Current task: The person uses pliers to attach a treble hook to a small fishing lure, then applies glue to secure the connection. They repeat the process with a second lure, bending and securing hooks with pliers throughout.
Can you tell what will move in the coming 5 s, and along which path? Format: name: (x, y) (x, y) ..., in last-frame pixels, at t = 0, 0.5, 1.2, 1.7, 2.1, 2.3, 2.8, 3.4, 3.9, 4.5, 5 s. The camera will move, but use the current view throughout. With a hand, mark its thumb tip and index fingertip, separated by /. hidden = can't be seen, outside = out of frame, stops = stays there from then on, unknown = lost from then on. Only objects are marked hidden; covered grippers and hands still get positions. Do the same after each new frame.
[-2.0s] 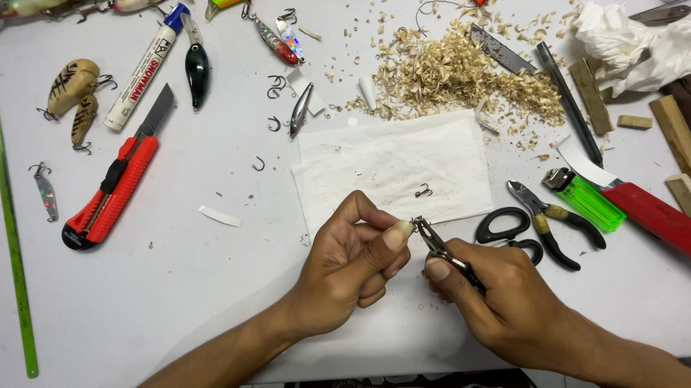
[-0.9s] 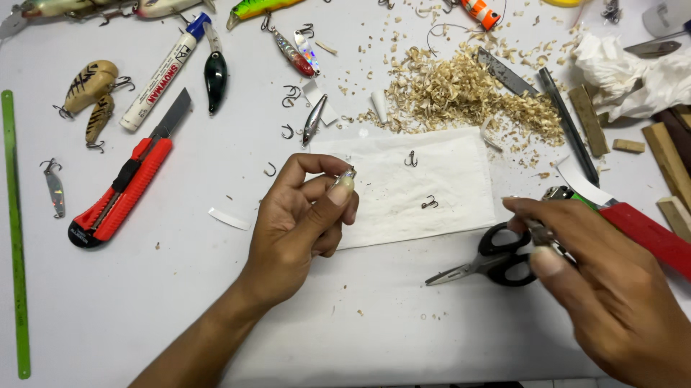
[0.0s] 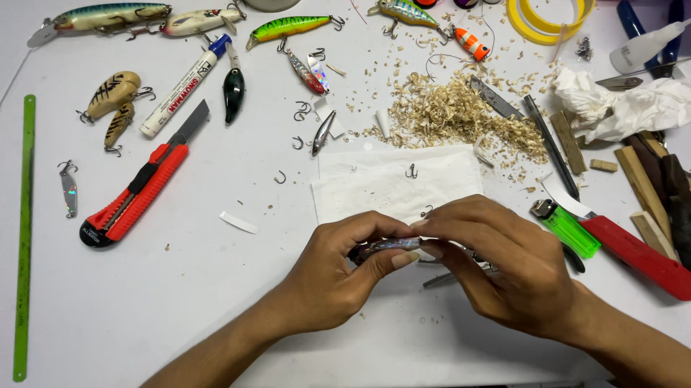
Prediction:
small silver holographic lure: (387, 247) (419, 251) (408, 191) (385, 176) (381, 177) (392, 164) (414, 205) (397, 206) (396, 222) stops
black-handled split ring pliers: (480, 262) (480, 262) (480, 262) (480, 262) (480, 262) (480, 262) (480, 262) (502, 242) (570, 184) (578, 191) (610, 189)
small dark treble hook: (411, 171) (411, 171) (411, 171) (411, 171) (411, 171) (411, 171) (411, 171) (411, 171) (411, 171) (416, 169) (479, 207)
side cutters with black and yellow handles: (570, 255) (570, 255) (570, 255) (570, 255) (570, 255) (570, 255) (569, 200) (568, 220) stops
left hand: (408, 255)/(413, 238) (417, 260)/(426, 247) (400, 222)/(401, 208) (379, 216)/(374, 201) (396, 209)/(386, 214) (398, 198)/(388, 212) (390, 224)/(401, 214) (368, 212)/(378, 180) (393, 168)/(411, 133) (406, 167)/(424, 132) (465, 203)/(469, 169)
right hand: (434, 242)/(421, 227) (455, 251)/(440, 250) (481, 200)/(474, 193) (571, 135)/(568, 133) (538, 275)/(545, 225) (536, 270)/(549, 221) (542, 253)/(551, 205) (487, 285)/(483, 231) (550, 202)/(520, 185) (541, 209)/(504, 196) (481, 224)/(484, 199)

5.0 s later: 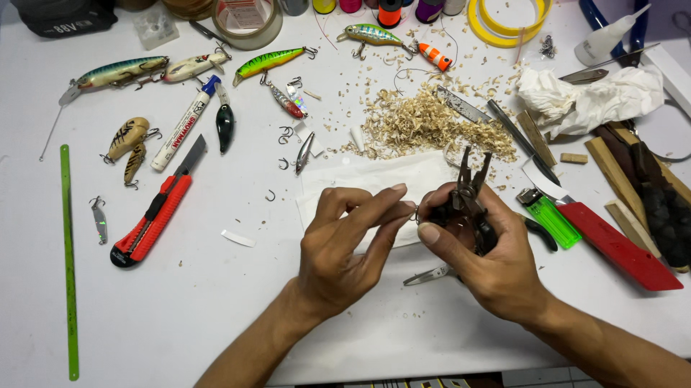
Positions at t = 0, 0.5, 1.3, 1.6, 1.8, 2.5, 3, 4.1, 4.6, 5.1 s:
black-handled split ring pliers: (469, 205) (469, 226) (471, 240) (470, 241) (472, 249) (462, 257) (461, 257) (476, 265) (454, 252) (462, 245)
small dark treble hook: (416, 216) (412, 222) (416, 233) (417, 235) (419, 233) (416, 233) (414, 230) (409, 220) (411, 215) (414, 210)
left hand: (404, 213)/(395, 187) (396, 224)/(385, 205) (404, 237)/(391, 215) (403, 241)/(393, 208) (406, 245)/(392, 203) (402, 246)/(390, 201) (403, 241)/(388, 200) (400, 232)/(388, 200) (406, 237)/(391, 206) (406, 245)/(399, 210)
right hand: (425, 229)/(429, 206) (424, 230)/(427, 215) (433, 239)/(432, 225) (432, 237)/(432, 225) (432, 234)/(435, 225) (425, 240)/(432, 227) (425, 238)/(432, 225) (439, 244)/(448, 230) (421, 233)/(426, 223) (426, 229)/(432, 216)

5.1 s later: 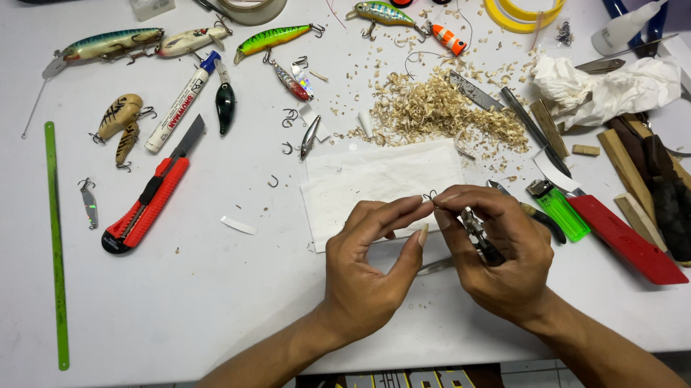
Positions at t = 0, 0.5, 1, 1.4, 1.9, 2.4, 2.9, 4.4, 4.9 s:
black-handled split ring pliers: (478, 235) (485, 225) (494, 229) (487, 237) (479, 240) (477, 243) (477, 246) (469, 275) (469, 276)
small dark treble hook: (431, 197) (423, 210) (431, 217) (429, 215) (428, 213) (427, 217) (420, 214) (421, 236) (421, 238)
left hand: (423, 234)/(418, 196) (418, 220)/(411, 194) (423, 229)/(414, 194) (423, 226)/(413, 192) (421, 222)/(410, 190) (419, 224)/(417, 188) (416, 230)/(413, 189) (409, 243)/(412, 206) (408, 244)/(417, 216)
right hand: (442, 217)/(450, 204) (445, 217)/(456, 201) (446, 223)/(462, 210) (442, 220)/(454, 211) (439, 224)/(452, 210) (440, 225)/(450, 214) (446, 233)/(449, 211) (476, 267)/(464, 324) (475, 269)/(468, 326)

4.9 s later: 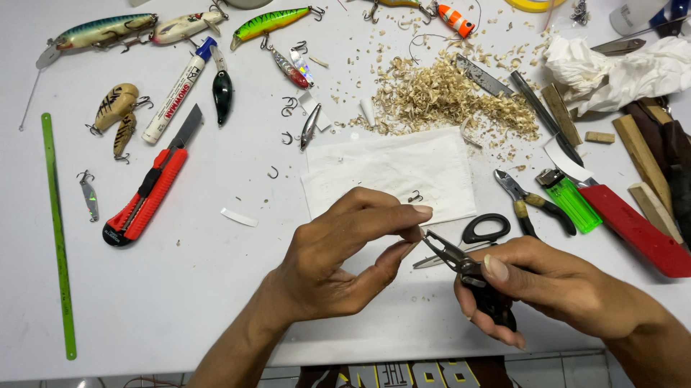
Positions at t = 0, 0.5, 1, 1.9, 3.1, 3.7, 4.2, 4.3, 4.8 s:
small silver holographic lure: hidden hidden hidden hidden (366, 193) (367, 200) (388, 216) stops
black-handled split ring pliers: (473, 273) (472, 270) (468, 262) (470, 263) (455, 229) stops
small dark treble hook: (423, 234) (423, 231) (423, 224) (424, 224) (414, 195) (415, 196) (419, 193) stops
left hand: (409, 240)/(418, 212) (409, 237)/(418, 212) (409, 231)/(415, 200) (410, 231)/(414, 200) (361, 201)/(359, 195) (389, 201)/(387, 182) (414, 224)/(406, 205) stops
right hand: (479, 266)/(472, 323) (478, 261)/(476, 318) (475, 258)/(472, 311) (477, 256)/(472, 311) (462, 231)/(459, 276) (460, 232)/(458, 275) (459, 235)/(463, 272) stops

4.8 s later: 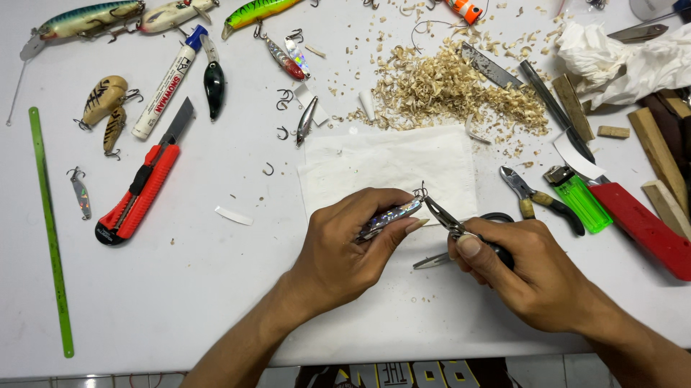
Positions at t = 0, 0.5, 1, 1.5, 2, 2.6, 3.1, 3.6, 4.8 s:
small silver holographic lure: (391, 217) (408, 212) (418, 214) (421, 219) (422, 223) (420, 221) (404, 230) (400, 227) (398, 225)
black-handled split ring pliers: (461, 233) (456, 234) (461, 237) (456, 245) (456, 247) (456, 245) (459, 241) (458, 241) (452, 239)
small dark treble hook: (421, 192) (421, 193) (424, 192) (426, 196) (430, 200) (432, 199) (438, 199) (433, 196) (431, 201)
left hand: (414, 224)/(407, 201) (413, 218)/(413, 202) (415, 217)/(420, 195) (415, 224)/(422, 203) (417, 229)/(422, 207) (420, 232)/(420, 202) (424, 232)/(427, 196) stops
right hand: (462, 239)/(468, 274) (471, 239)/(465, 282) (470, 243)/(467, 286) (468, 253)/(461, 285) (468, 262)/(460, 282) (464, 258)/(454, 279) (452, 253)/(456, 233) (455, 253)/(445, 243) (462, 256)/(442, 266)

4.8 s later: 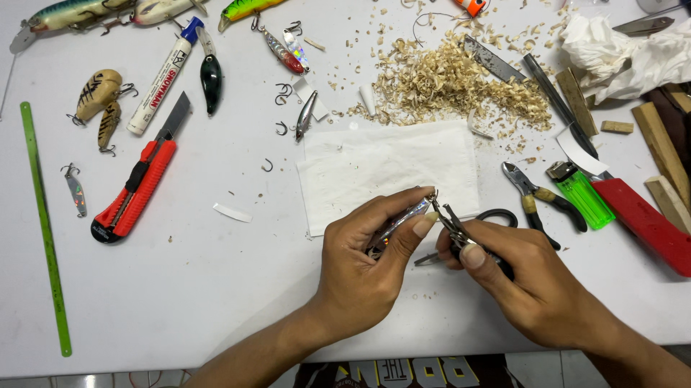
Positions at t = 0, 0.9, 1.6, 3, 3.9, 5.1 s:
small silver holographic lure: (401, 222) (377, 206) (373, 203) (394, 220) (397, 224) (399, 226)
black-handled split ring pliers: (462, 238) (472, 236) (436, 239) stops
small dark treble hook: (435, 197) (405, 175) (403, 177) (428, 195) (431, 199) (435, 202)
side cutters with black and yellow handles: (538, 197) (538, 197) (526, 194) (460, 235) (466, 235) (468, 238)
left hand: (425, 223)/(429, 193) (402, 202)/(385, 176) (396, 203)/(391, 182) (416, 226)/(426, 190) (419, 227)/(428, 193) (420, 229)/(433, 196)
right hand: (466, 254)/(444, 263) (471, 252)/(451, 229) (523, 211)/(540, 181) (460, 233)/(442, 273) (461, 233)/(454, 270) (467, 236)/(451, 275)

